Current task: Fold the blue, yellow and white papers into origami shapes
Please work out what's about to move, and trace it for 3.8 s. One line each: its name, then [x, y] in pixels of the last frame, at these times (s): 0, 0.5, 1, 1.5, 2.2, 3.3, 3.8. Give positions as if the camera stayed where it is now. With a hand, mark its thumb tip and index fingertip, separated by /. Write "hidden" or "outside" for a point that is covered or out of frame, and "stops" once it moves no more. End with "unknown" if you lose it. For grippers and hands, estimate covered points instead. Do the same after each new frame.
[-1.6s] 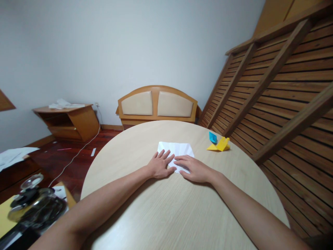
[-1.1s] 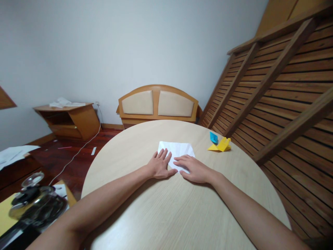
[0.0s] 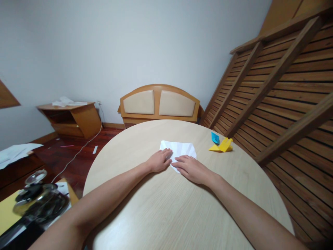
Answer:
left hand: [172, 161]/[173, 151] [175, 168]/[174, 154] [177, 171]/[176, 155] [177, 172]/[178, 156] [177, 172]/[180, 157] [177, 174]/[181, 160] [177, 171]/[181, 160]
right hand: [177, 169]/[171, 167] [181, 174]/[176, 177] [190, 175]/[182, 168] [199, 167]/[189, 163] [197, 173]/[187, 166] [183, 159]/[181, 160] [186, 156]/[179, 150]

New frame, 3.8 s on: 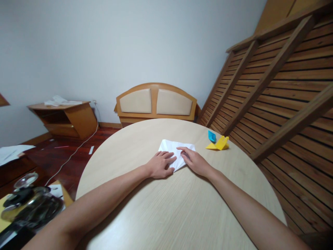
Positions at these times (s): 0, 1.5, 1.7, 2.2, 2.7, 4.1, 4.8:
right hand: [183, 155]/[176, 149] [181, 164]/[177, 162] [181, 166]/[177, 160] [181, 168]/[178, 160] [182, 169]/[178, 162] [177, 173]/[178, 160] [178, 173]/[182, 157]

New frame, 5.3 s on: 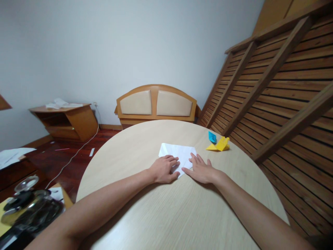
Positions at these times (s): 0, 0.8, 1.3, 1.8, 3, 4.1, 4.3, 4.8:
white paper: [179, 156] [177, 156] [174, 156] [173, 156] [172, 155] stops
left hand: [179, 175]/[180, 165] [179, 173]/[180, 164] [171, 168]/[173, 164] [171, 167]/[174, 163] [170, 172]/[174, 168] [170, 170]/[171, 165] [169, 171]/[171, 164] [169, 166]/[169, 167]
right hand: [181, 168]/[187, 158] [188, 160]/[186, 157] [178, 168]/[175, 162] [177, 170]/[173, 164] [178, 176]/[174, 168] [181, 172]/[177, 168] [181, 171]/[179, 169] [183, 172]/[180, 172]

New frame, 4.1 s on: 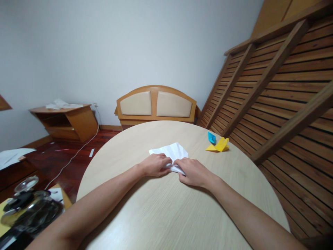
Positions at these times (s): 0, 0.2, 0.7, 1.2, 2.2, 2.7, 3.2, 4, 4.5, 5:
left hand: [170, 171]/[171, 166] [169, 172]/[171, 165] [169, 166]/[168, 167] [168, 163]/[167, 163] [163, 156]/[160, 156] [156, 153]/[151, 155] [175, 168]/[174, 166] [172, 168]/[171, 157] [175, 174]/[172, 156] [177, 174]/[172, 155]
right hand: [181, 173]/[177, 169] [181, 172]/[179, 170] [182, 172]/[180, 172] [179, 168]/[177, 171] [178, 169]/[175, 171] [179, 169]/[175, 171] [178, 166]/[176, 167] [178, 179]/[174, 175] [181, 179]/[176, 177] [182, 180]/[177, 181]

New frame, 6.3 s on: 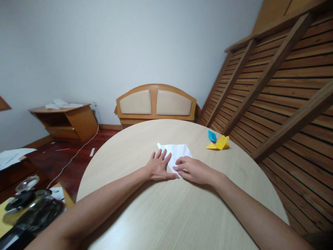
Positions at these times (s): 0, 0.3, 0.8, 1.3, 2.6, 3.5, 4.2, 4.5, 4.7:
left hand: [178, 177]/[171, 154] [179, 179]/[172, 153] [168, 159]/[163, 148] [168, 158]/[158, 142] [157, 145]/[145, 137] [169, 167]/[172, 153] [173, 178]/[174, 153] [170, 167]/[170, 147] [168, 160]/[166, 143]

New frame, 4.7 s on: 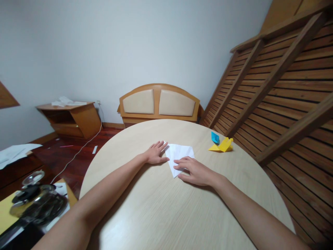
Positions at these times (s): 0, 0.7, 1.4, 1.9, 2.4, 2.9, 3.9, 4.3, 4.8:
left hand: [169, 160]/[168, 144] [162, 142]/[156, 133] [174, 168]/[177, 159] [175, 174]/[180, 165] [175, 174]/[180, 165] [175, 174]/[180, 166] [174, 174]/[181, 166] [175, 175]/[179, 164] [175, 177]/[179, 165]
right hand: [179, 176]/[173, 169] [180, 176]/[173, 169] [180, 176]/[173, 169] [197, 165]/[184, 160] [198, 160]/[194, 158] [194, 161]/[195, 163] [191, 165]/[185, 165] [187, 168]/[179, 168] [185, 168]/[181, 171]

